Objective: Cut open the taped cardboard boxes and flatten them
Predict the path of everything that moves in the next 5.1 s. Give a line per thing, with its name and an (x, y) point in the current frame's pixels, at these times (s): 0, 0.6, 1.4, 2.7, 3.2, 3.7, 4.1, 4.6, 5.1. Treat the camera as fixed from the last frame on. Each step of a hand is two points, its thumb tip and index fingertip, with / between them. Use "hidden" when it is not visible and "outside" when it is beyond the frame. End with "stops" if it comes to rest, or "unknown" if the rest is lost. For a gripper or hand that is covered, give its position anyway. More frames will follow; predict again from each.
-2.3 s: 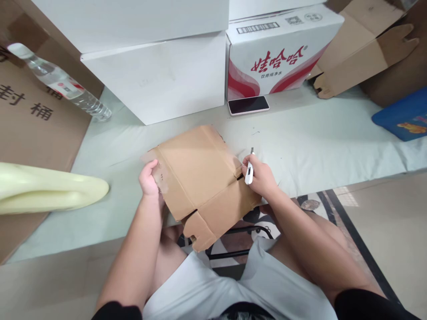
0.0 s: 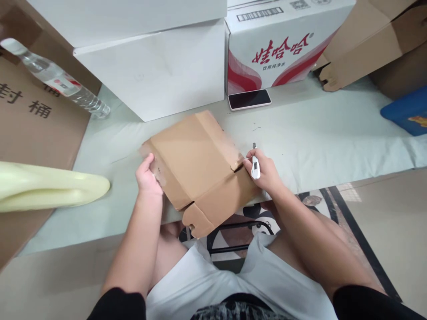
flattened brown cardboard box: (199, 169) (189, 143) (192, 102) (210, 151) (217, 161) (214, 163) (217, 166) stops
white utility knife: (256, 164) (263, 162) (275, 156) (268, 164) (280, 157) (263, 154) (262, 155) (266, 151) (262, 152)
right hand: (242, 161)/(245, 160) (245, 155)/(250, 156) (259, 143)/(260, 148) (243, 157)/(245, 144) (253, 154)/(253, 148) (247, 150)/(254, 148) (246, 151)/(254, 150) (253, 147)/(258, 146) (249, 149)/(255, 149)

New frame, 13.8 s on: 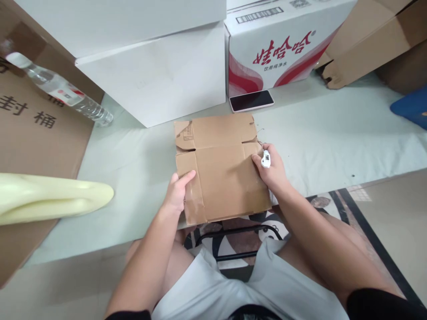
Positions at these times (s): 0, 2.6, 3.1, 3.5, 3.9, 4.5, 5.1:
flattened brown cardboard box: (222, 167) (208, 154) stops
white utility knife: (266, 158) (238, 184) (246, 181) (250, 180) stops
right hand: (253, 155)/(258, 152) (222, 217)/(221, 183) (228, 198)/(232, 181) (235, 191)/(237, 180) (235, 188)/(239, 182) (238, 190)/(238, 180) (238, 190)/(237, 181)

